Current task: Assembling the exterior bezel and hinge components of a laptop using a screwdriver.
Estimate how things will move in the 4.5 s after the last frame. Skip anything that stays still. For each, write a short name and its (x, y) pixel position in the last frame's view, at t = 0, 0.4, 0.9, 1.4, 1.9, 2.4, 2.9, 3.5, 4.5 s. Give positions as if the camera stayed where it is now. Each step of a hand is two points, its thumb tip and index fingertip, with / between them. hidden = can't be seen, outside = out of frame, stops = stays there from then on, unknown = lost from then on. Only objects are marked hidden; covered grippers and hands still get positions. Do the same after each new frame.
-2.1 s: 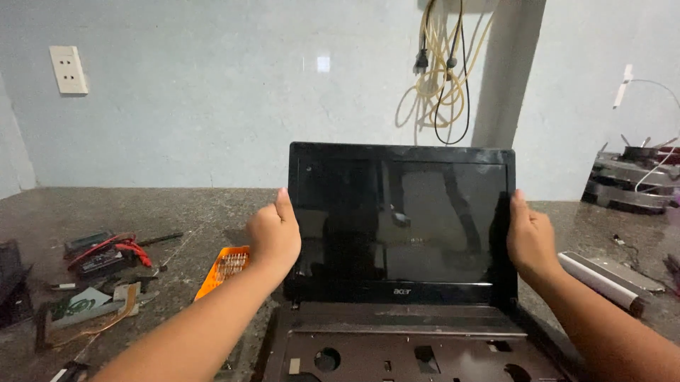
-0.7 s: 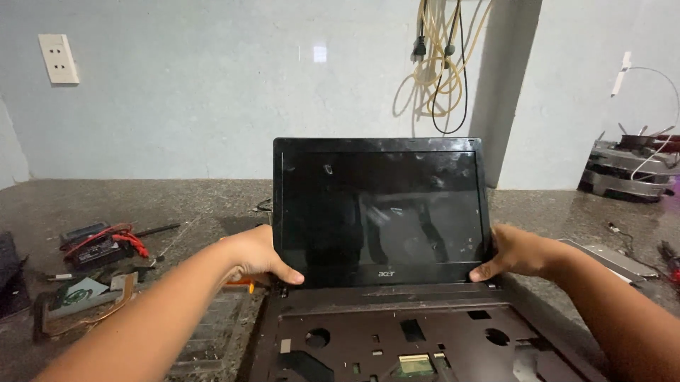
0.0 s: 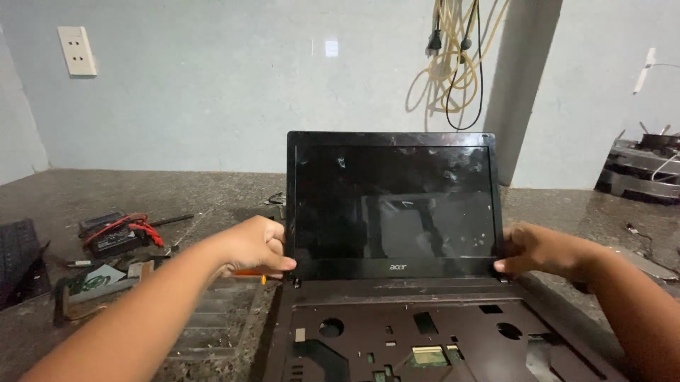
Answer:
partly disassembled Acer laptop: (397, 261) (397, 260) (398, 260) (400, 263) (406, 270) (407, 271) (404, 270) (402, 270) (402, 275)
left hand: (294, 267)/(276, 254) (296, 264)/(284, 257) (290, 211)/(296, 213) (286, 194)/(285, 209) (289, 146)/(287, 180) (286, 137)/(279, 171) (301, 119)/(283, 139) (364, 94)/(354, 123) (298, 231)/(299, 230)
right hand: (494, 271)/(496, 267) (499, 269)/(499, 266) (499, 204)/(488, 219) (524, 183)/(499, 206) (536, 178)/(534, 213) (529, 114)/(507, 139) (503, 110)/(518, 142) (376, 107)/(394, 127) (505, 261)/(505, 264)

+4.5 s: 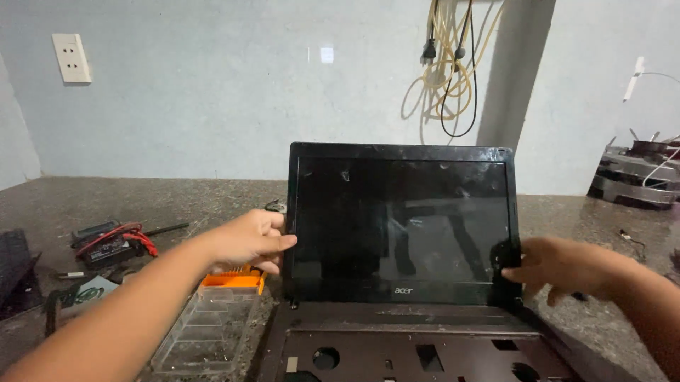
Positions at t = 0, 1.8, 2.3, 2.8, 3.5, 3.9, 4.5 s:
partly disassembled Acer laptop: (403, 283) (398, 273) (399, 275) (438, 288) (447, 278) (453, 274) (393, 252)
left hand: (298, 239)/(299, 239) (295, 237)/(284, 243) (294, 245)/(284, 253) (334, 289)/(324, 317) (361, 305)/(372, 305) (390, 315)/(384, 317) (325, 257)/(310, 280)

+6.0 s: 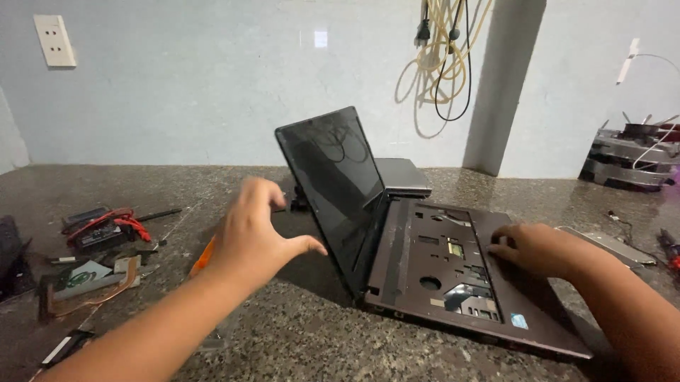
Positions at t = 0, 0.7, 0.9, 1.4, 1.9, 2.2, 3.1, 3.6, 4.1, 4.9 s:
partly disassembled Acer laptop: (369, 227) (370, 225) (368, 226) (371, 227) (373, 226) (371, 223) (367, 225) (369, 236) (373, 240) (382, 246)
left hand: (324, 252)/(280, 215) (362, 274)/(310, 287) (357, 276)/(322, 307) (361, 272)/(318, 281) (360, 273)/(324, 288) (340, 267)/(305, 275) (294, 249)/(267, 227) (279, 242)/(266, 235) (280, 241)/(288, 222) (285, 236)/(266, 242)
right hand: (490, 249)/(493, 244) (406, 285)/(423, 278) (368, 315)/(378, 285) (389, 312)/(396, 299) (385, 310)/(396, 300) (453, 248)/(460, 250) (448, 241)/(467, 229) (476, 252)/(504, 271) (475, 236)/(473, 228) (473, 248)/(472, 243)

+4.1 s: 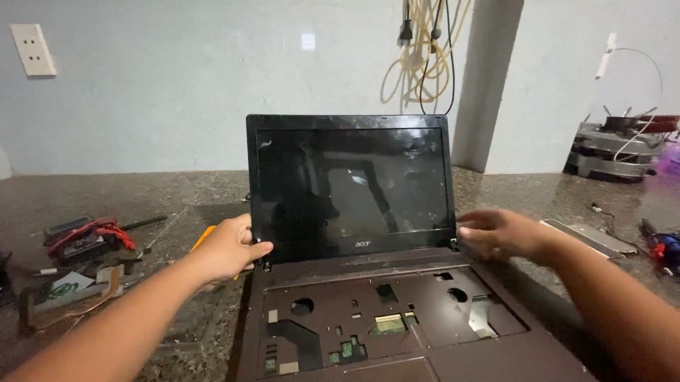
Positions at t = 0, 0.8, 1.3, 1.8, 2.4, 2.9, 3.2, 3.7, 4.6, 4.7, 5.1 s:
partly disassembled Acer laptop: (362, 241) (371, 247) (372, 247) (378, 253) (380, 250) (383, 257) (388, 263) (385, 273) (386, 268) (387, 268) (389, 261)
left hand: (269, 246)/(276, 226) (273, 241)/(255, 247) (270, 222)/(276, 232) (276, 222)/(275, 221) (261, 172)/(277, 198) (269, 177)/(284, 205) (272, 174)/(283, 210) (261, 152)/(258, 189) (277, 115)/(258, 137) (297, 112)/(291, 132) (325, 117)/(312, 137)
right hand: (463, 233)/(461, 225) (462, 245)/(461, 240) (461, 235)/(451, 227) (496, 181)/(475, 206) (496, 174)/(480, 200) (499, 177)/(487, 200) (507, 165)/(492, 195) (523, 148)/(516, 182) (488, 112)/(489, 126) (450, 104)/(455, 113) (392, 121)/(390, 132)

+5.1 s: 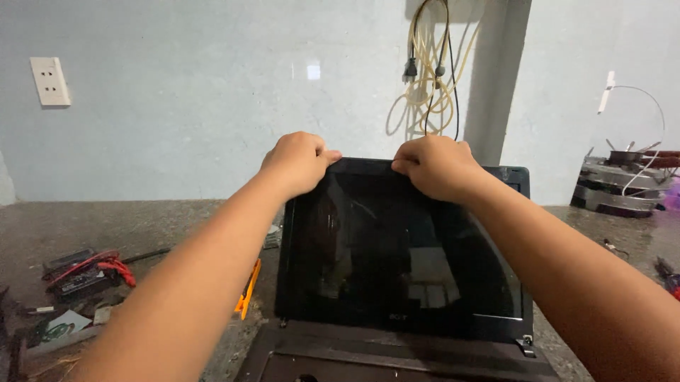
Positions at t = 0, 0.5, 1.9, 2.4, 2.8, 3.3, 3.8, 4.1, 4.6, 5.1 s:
left hand: (332, 155)/(317, 175) (356, 157)/(347, 169) (280, 302)/(259, 299) (279, 295)/(253, 296) (278, 289)/(258, 296) (278, 248)/(270, 272) (263, 229)/(273, 252) (263, 229)/(273, 253) (262, 220)/(259, 256) (263, 225)/(274, 256)
right hand: (399, 160)/(397, 171) (393, 164)/(393, 165) (496, 314)/(500, 303) (491, 304)/(496, 303) (492, 298)/(491, 296) (490, 241)/(476, 252) (507, 228)/(497, 257) (511, 231)/(497, 260) (515, 215)/(524, 252) (508, 226)/(491, 252)

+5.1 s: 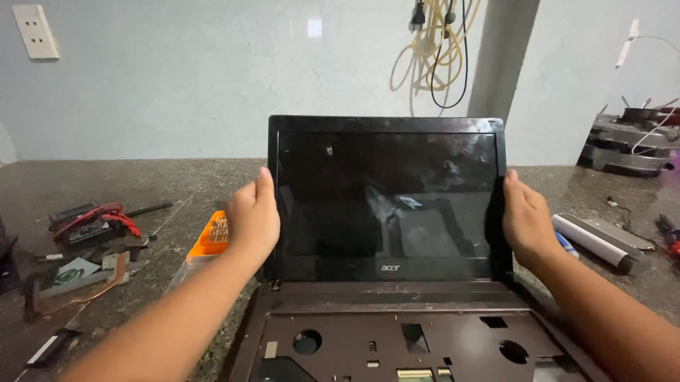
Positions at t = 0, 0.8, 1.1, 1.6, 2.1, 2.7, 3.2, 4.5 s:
partly disassembled Acer laptop: (390, 262) (389, 261) (386, 254) (389, 254) (386, 250) (386, 252) (384, 251) (385, 245)
left hand: (264, 175)/(275, 207) (266, 182)/(279, 219) (271, 176)/(280, 212) (271, 189)/(283, 226) (271, 185)/(281, 220) (272, 246)/(264, 248) (276, 250)/(265, 247) (276, 247)/(270, 250)
right hand: (510, 179)/(491, 206) (500, 180)/(488, 209) (496, 180)/(483, 210) (491, 190)/(482, 223) (491, 189)/(484, 221) (485, 260)/(511, 262) (485, 257)/(496, 260) (477, 242)/(479, 244)

